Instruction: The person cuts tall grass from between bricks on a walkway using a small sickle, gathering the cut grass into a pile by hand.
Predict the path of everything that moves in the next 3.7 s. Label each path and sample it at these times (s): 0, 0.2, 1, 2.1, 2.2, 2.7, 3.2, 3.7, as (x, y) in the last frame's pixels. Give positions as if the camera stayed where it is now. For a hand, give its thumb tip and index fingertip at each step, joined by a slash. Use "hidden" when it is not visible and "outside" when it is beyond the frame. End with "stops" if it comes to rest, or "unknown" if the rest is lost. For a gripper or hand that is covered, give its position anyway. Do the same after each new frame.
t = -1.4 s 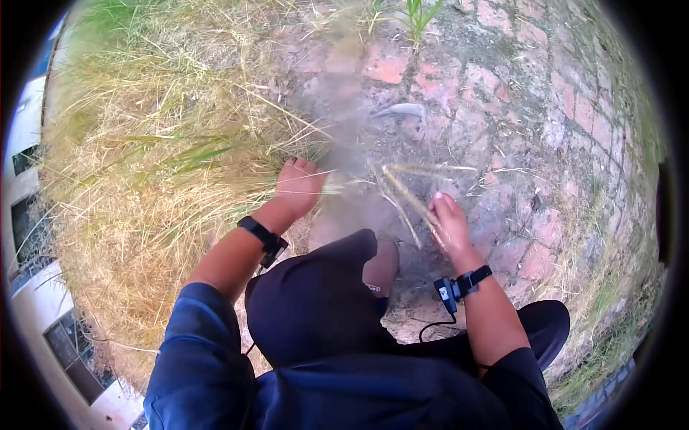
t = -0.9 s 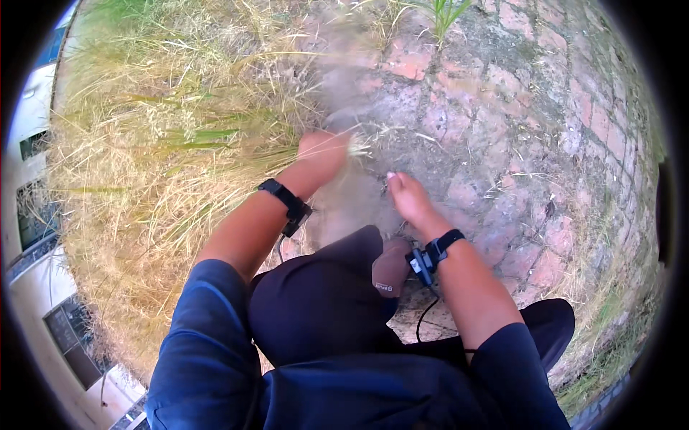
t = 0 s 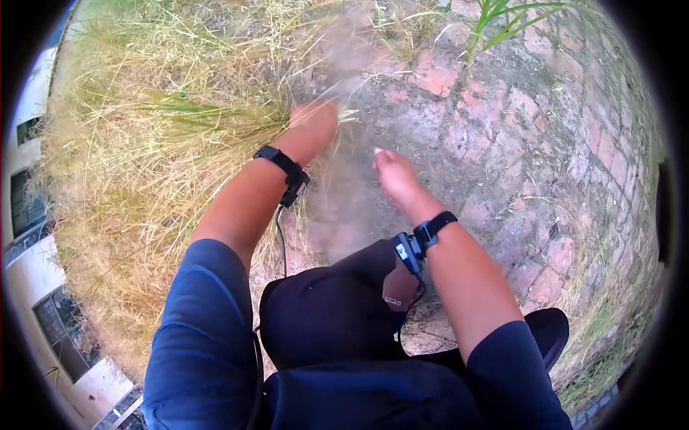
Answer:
small curved sickle: (366, 123) (382, 142) (382, 161) (480, 162) (538, 168) (597, 274) (576, 392) outside
bunch of tall grass: (231, 119) (234, 124) (224, 177) (265, 221) (270, 222) (526, 254) hidden hidden
left hand: (326, 119)/(328, 115) (323, 132)/(324, 131) (318, 170)/(317, 165) (348, 230)/(347, 226) (361, 232)/(357, 224) (555, 233)/(556, 204) unknown
right hand: (381, 152)/(381, 167) (404, 185)/(406, 198) (413, 206)/(415, 219) (503, 215)/(498, 230) (542, 219)/(531, 230) (572, 325)/(576, 298) (551, 422)/(556, 403) outside

